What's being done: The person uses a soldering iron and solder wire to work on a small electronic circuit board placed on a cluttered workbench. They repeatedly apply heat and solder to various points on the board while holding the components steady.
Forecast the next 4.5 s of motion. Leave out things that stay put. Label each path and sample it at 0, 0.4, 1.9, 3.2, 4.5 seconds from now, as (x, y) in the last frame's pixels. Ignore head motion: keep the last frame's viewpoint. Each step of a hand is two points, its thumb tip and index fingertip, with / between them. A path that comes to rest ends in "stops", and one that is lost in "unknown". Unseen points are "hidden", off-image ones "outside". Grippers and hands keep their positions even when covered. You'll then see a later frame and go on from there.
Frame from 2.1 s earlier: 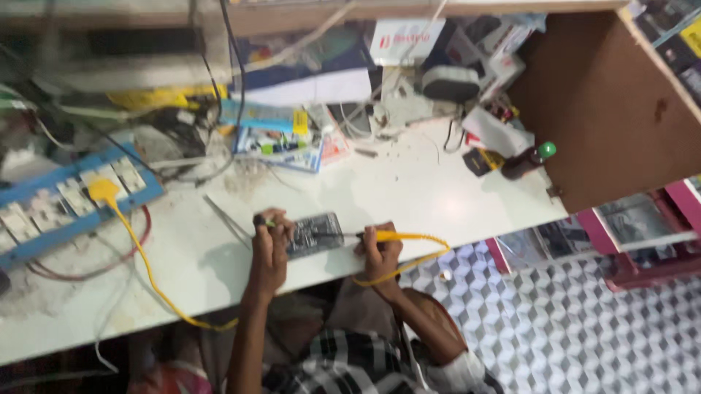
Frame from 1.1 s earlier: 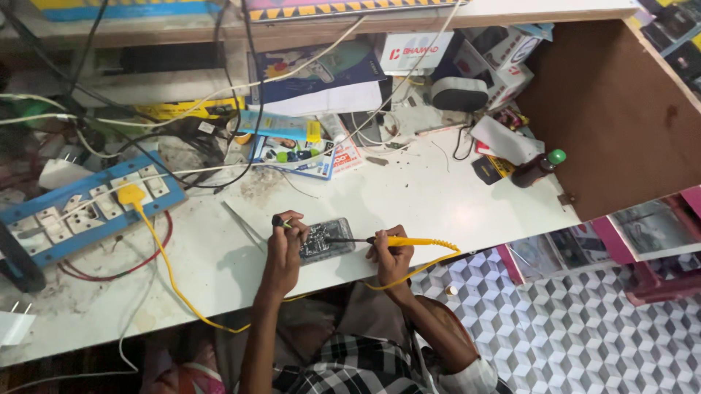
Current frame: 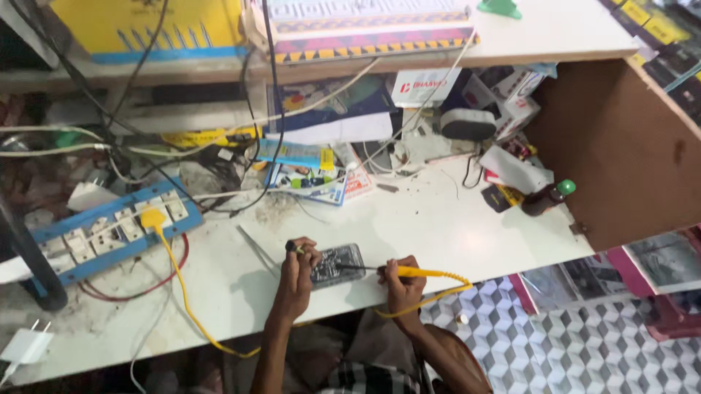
left hand: (304, 250)/(312, 248) (308, 247)/(315, 244) (309, 250)/(314, 249) (306, 244)/(287, 223) (306, 246)/(290, 229)

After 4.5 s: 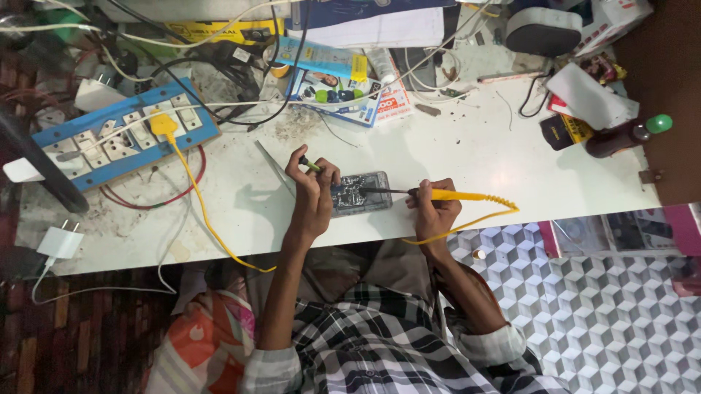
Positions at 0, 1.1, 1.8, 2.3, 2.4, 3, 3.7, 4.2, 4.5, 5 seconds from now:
right hand: (426, 180)/(424, 189) (408, 185)/(409, 190) (404, 188)/(408, 193) (407, 188)/(410, 192) (408, 187)/(411, 191) (411, 185)/(412, 188) (409, 185)/(410, 189) (419, 179)/(417, 188) (432, 179)/(427, 189) (429, 179)/(425, 190)

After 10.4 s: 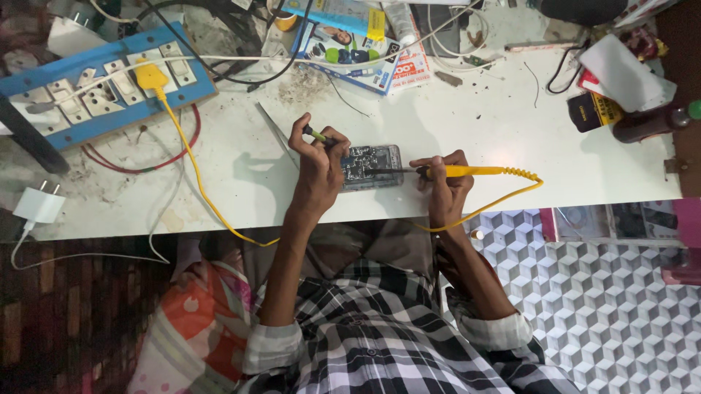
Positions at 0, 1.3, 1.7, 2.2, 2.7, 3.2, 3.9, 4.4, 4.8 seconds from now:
small green and black screwdriver: (320, 137) (320, 137) (313, 217) hidden hidden hidden (255, 300) (294, 153) (292, 126)
left hand: (341, 141)/(314, 117) (340, 143)/(314, 121) (334, 209)/(325, 177) (247, 251)/(236, 230) (222, 249)/(218, 238) (237, 236)/(238, 235) (291, 210)/(299, 222) (294, 143)/(308, 142) (298, 120)/(285, 94)
right hand: (438, 156)/(436, 168) (439, 158)/(435, 170) (434, 159)/(429, 168) (425, 160)/(422, 170) (424, 159)/(419, 169) (429, 158)/(423, 170) (440, 154)/(434, 163) stops

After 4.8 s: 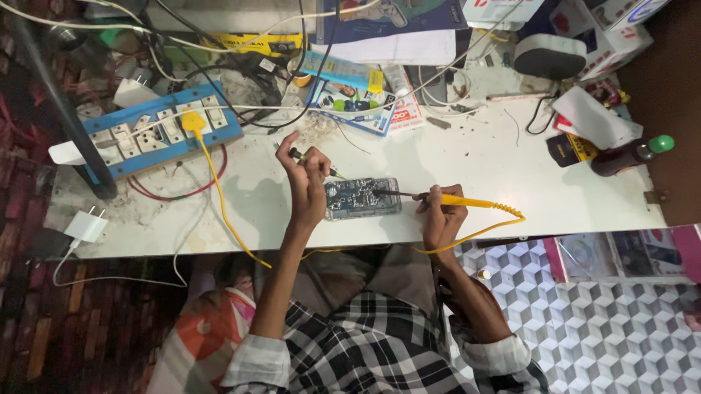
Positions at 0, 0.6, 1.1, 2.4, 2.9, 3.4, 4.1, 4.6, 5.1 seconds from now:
small green and black screwdriver: (308, 161) (321, 158) (321, 166) (315, 168) (321, 167) (310, 169) (312, 173) (316, 173) (323, 172)
left hand: (313, 156)/(303, 137) (331, 159)/(311, 130) (330, 167)/(309, 139) (331, 165)/(318, 154) (333, 167)/(320, 151) (328, 173)/(312, 158) (326, 174)/(311, 159) (330, 178)/(319, 168) (334, 178)/(321, 157)

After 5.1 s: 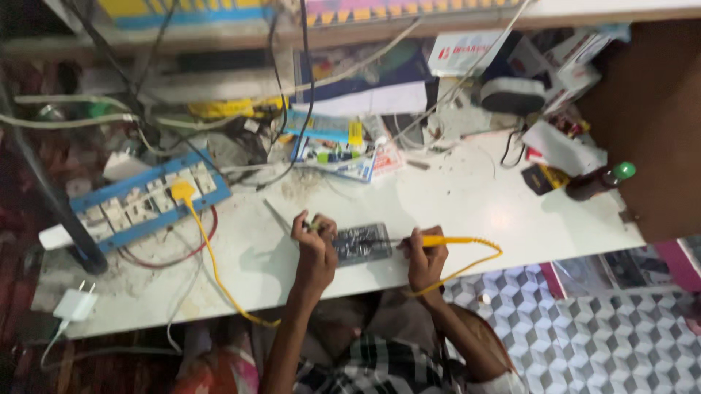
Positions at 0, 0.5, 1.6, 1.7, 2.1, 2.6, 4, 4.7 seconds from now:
small green and black screwdriver: (314, 227) (309, 224) (307, 223) (308, 225) (310, 223) (308, 233) (313, 223) (333, 228)
left hand: (326, 231)/(311, 214) (324, 221)/(304, 209) (320, 223)/(305, 206) (322, 221)/(306, 205) (323, 223)/(307, 208) (323, 229)/(304, 216) (326, 220)/(315, 219) (342, 236)/(321, 219)

